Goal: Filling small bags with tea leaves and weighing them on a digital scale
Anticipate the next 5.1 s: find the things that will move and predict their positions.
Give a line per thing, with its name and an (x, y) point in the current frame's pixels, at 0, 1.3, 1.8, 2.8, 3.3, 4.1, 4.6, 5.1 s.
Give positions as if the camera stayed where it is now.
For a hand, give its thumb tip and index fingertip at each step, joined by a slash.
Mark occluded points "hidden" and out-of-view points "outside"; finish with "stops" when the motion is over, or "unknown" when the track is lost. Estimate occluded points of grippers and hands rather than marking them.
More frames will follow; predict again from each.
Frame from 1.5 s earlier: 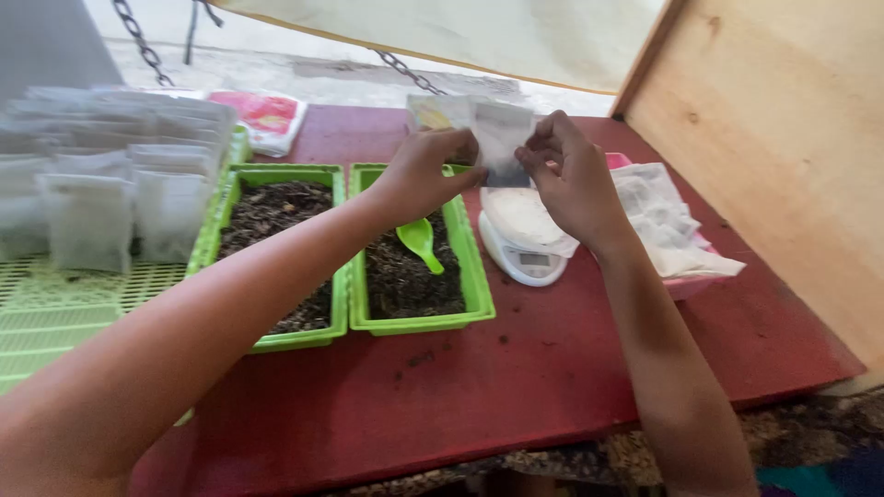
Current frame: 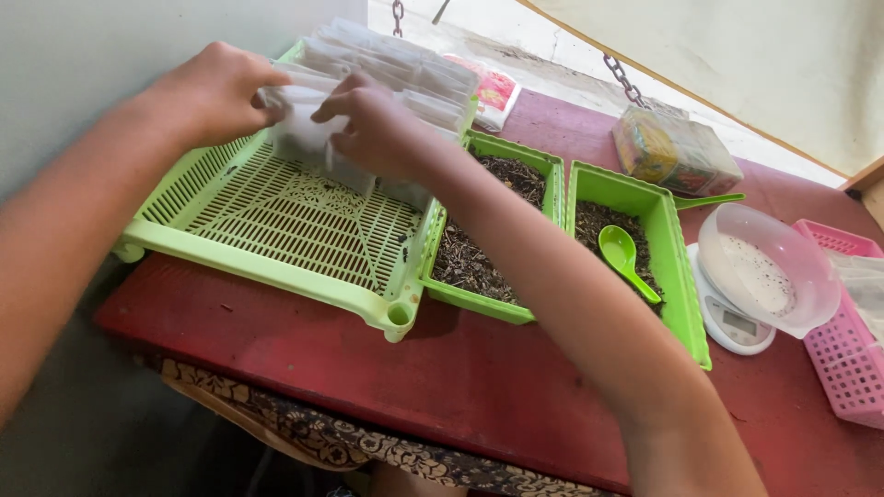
white tea bag: (304, 124) (361, 125) stops
white tea bag: hidden outside outside (650, 168) (625, 253) (631, 240) (653, 214) (650, 235)
left hand: (278, 114)/(292, 96) outside outside (629, 172)/(630, 143) (665, 199)/(670, 187) (656, 210)/(638, 206) (662, 242)/(666, 184) (637, 238)/(655, 205)
right hand: (339, 141)/(314, 126) outside outside (662, 226)/(696, 212) (653, 258)/(674, 225) (656, 263)/(660, 252) (671, 248)/(671, 244) (683, 237)/(671, 232)

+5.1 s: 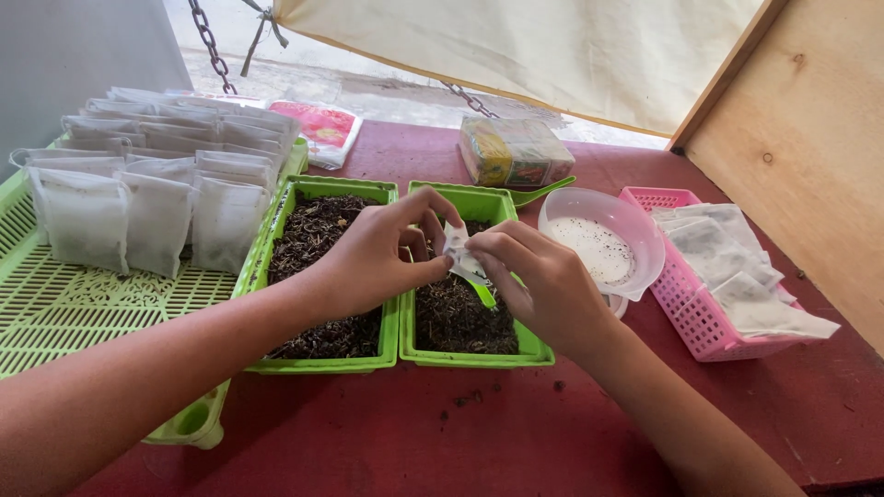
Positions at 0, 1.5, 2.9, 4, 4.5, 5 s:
white tea bag: (461, 254) (463, 242) (464, 238) (426, 203) stops
green plastic spoon: (481, 289) (481, 289) (481, 289) (481, 289) (484, 231) (476, 230)
left hand: (448, 261)/(456, 223) (478, 292)/(489, 208) (459, 283)/(485, 192) (439, 220)/(439, 175) (442, 226)/(442, 181) (433, 229)/(438, 180)
right hand: (479, 252)/(467, 250) (477, 253)/(476, 236) (484, 252)/(481, 230) (481, 319)/(493, 300) (510, 239)/(513, 239) (497, 241)/(503, 236)

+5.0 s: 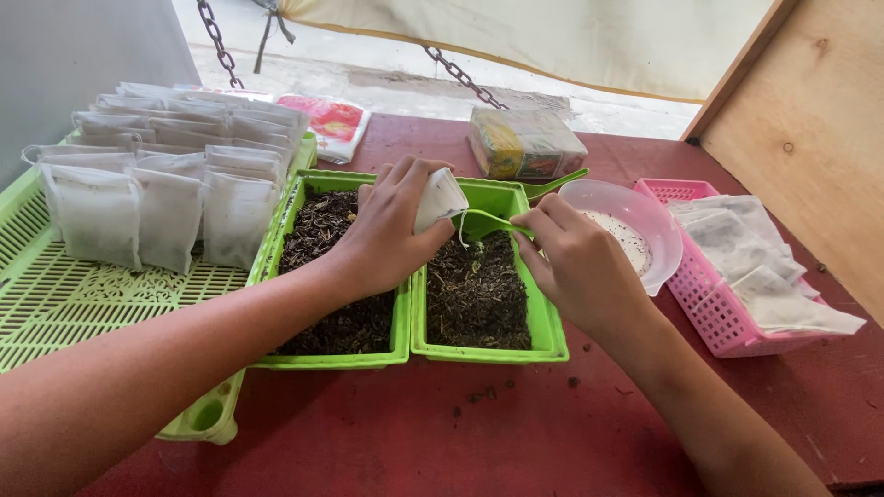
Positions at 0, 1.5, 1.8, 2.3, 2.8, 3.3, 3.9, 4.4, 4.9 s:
green plastic spoon: (490, 225) (477, 232) (488, 237) (491, 245) (496, 252) (489, 264) (497, 246) (504, 237) (503, 229)
left hand: (446, 224)/(451, 174) (438, 221)/(446, 174) (453, 230)/(444, 177) (451, 213)/(446, 185) (455, 234)/(454, 198) (454, 234)/(455, 195) (449, 227)/(454, 190) stops
right hand: (512, 236)/(518, 230) (511, 227)/(504, 224) (529, 227)/(513, 225) (533, 229)/(514, 229) (526, 224)/(516, 231) (527, 226)/(508, 220) (538, 208)/(525, 214) (551, 198)/(535, 203) (551, 197)/(539, 203)

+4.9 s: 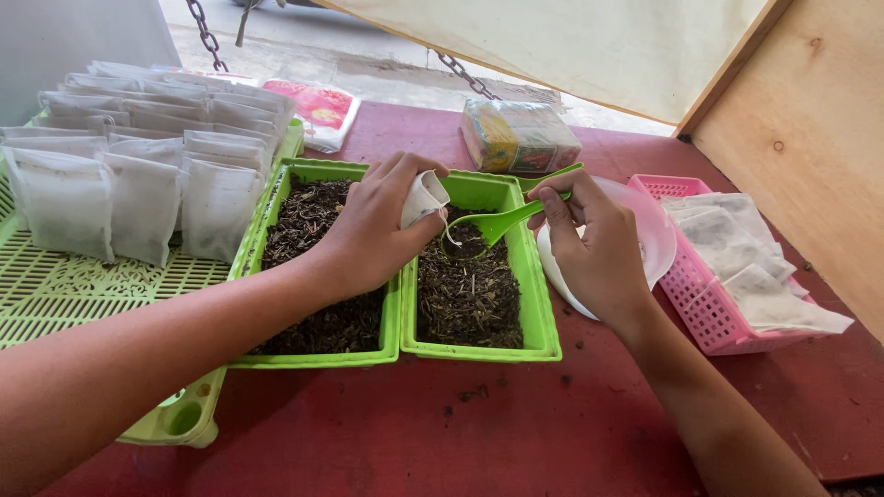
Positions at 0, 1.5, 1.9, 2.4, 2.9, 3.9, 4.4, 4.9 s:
green plastic spoon: (500, 224) (508, 225) (508, 222) (509, 221) (516, 223) (508, 224) (507, 237) (517, 238)
right hand: (547, 191)/(534, 197) (546, 189)/(534, 203) (550, 187)/(536, 200) (552, 185)/(538, 199) (556, 185)/(545, 198) (543, 213)/(533, 212) (533, 208)/(536, 217) (546, 194)/(543, 206)

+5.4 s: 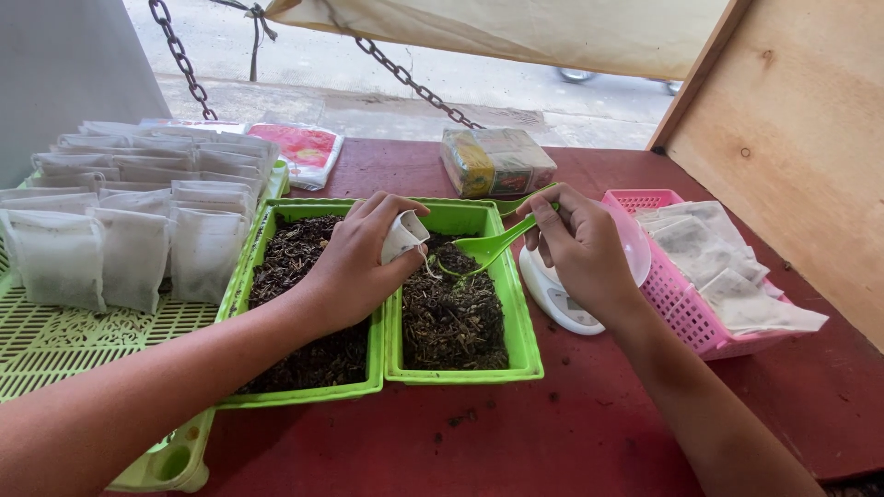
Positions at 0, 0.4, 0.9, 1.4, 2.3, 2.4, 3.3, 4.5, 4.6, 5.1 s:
green plastic spoon: (495, 244) (494, 244) (490, 249) (465, 282) (466, 231) (470, 227) (472, 275) (495, 258) stops
right hand: (538, 201)/(520, 217) (540, 202)/(524, 216) (536, 206)/(522, 221) (491, 242)/(492, 259) (509, 228)/(491, 232) (509, 237)/(490, 237) (494, 235)/(489, 237) (538, 207)/(523, 233) stops

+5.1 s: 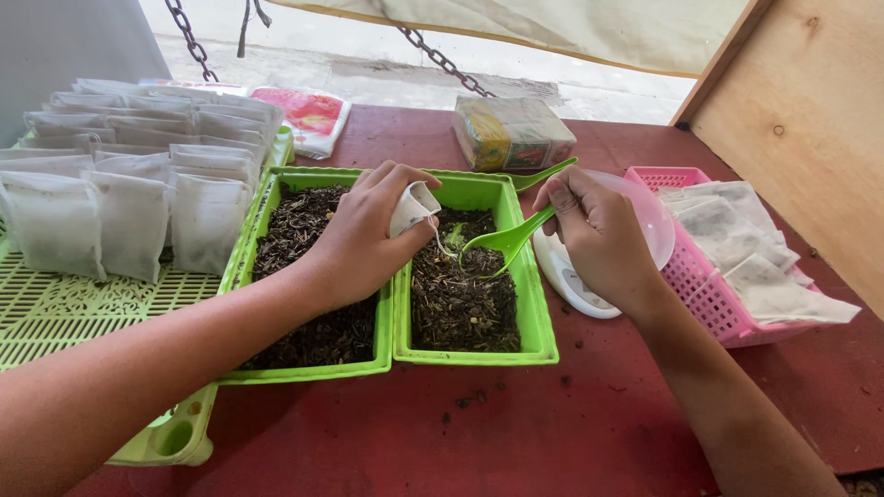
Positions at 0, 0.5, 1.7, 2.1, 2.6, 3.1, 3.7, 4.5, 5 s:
white tea bag: (413, 210) (414, 209) (427, 244) (427, 240) (428, 242) (403, 194) (386, 216) (442, 227) (483, 188)
green plastic spoon: (511, 240) (512, 237) (497, 229) (480, 226) (461, 237) (502, 187) (475, 240) (475, 258) (475, 258)
left hand: (432, 225)/(438, 186) (433, 224)/(438, 187) (444, 268)/(450, 226) (445, 268)/(456, 219) (464, 262)/(475, 213) (419, 209)/(444, 181) (398, 188)/(454, 177) (447, 207)/(463, 197) (464, 247)/(461, 198)
right hand: (555, 186)/(539, 212) (558, 182)/(540, 209) (552, 180)/(533, 203) (500, 228)/(499, 202) (486, 252)/(494, 261) (530, 204)/(554, 233) (504, 252)/(515, 245) (500, 256)/(489, 217) (492, 229)/(496, 230)

